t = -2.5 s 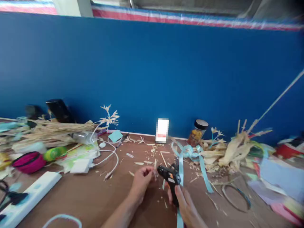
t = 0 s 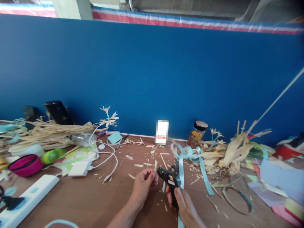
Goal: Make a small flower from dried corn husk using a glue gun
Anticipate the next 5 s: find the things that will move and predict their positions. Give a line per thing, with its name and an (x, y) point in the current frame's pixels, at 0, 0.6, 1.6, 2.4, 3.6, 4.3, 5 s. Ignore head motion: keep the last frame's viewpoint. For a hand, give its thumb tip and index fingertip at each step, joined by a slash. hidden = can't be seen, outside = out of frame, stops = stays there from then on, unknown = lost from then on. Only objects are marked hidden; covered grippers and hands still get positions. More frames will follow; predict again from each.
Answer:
black glue gun: (171, 181) (170, 181) (177, 178) (247, 206) stops
small corn husk petal: (163, 186) (163, 186) (163, 186) (163, 186) (165, 171) (158, 169) (160, 170)
left hand: (155, 172)/(156, 174) (156, 172)/(156, 175) (156, 172)/(156, 173) (157, 173)/(156, 173) (156, 173)/(156, 172) (158, 175)/(159, 175) (160, 176)/(161, 177)
right hand: (176, 187)/(168, 193) (175, 188)/(168, 195) (181, 187)/(172, 189) (248, 215)/(258, 211) (165, 176)/(166, 177) (161, 172)/(162, 174) (161, 173)/(163, 175)

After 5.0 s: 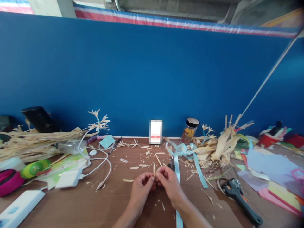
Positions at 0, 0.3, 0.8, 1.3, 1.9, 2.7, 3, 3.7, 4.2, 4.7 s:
right hand: (156, 172)/(159, 175) (156, 172)/(159, 175) (156, 172)/(159, 175) (157, 173)/(159, 174) (157, 172)/(158, 175) (159, 171)/(158, 174) (160, 169)/(158, 170) (161, 170)/(158, 172) (161, 170)/(161, 168) (162, 170)/(162, 168)

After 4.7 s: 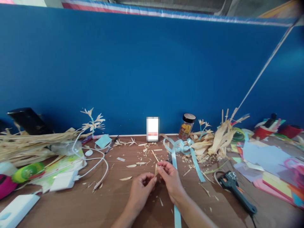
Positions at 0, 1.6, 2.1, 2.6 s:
small corn husk petal: (156, 170) (133, 157) (105, 171) (138, 178)
small corn husk petal: (157, 170) (136, 156) (110, 168) (140, 178)
left hand: (155, 177)/(156, 179) (136, 169)/(134, 165) (112, 181)/(110, 176) (136, 185)/(137, 183)
right hand: (159, 167)/(159, 165) (227, 178)/(221, 169) outside outside

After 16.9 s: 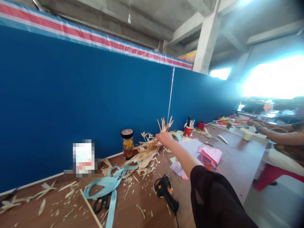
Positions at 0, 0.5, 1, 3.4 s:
long thin corn husk stem: hidden (151, 140) (67, 216) hidden

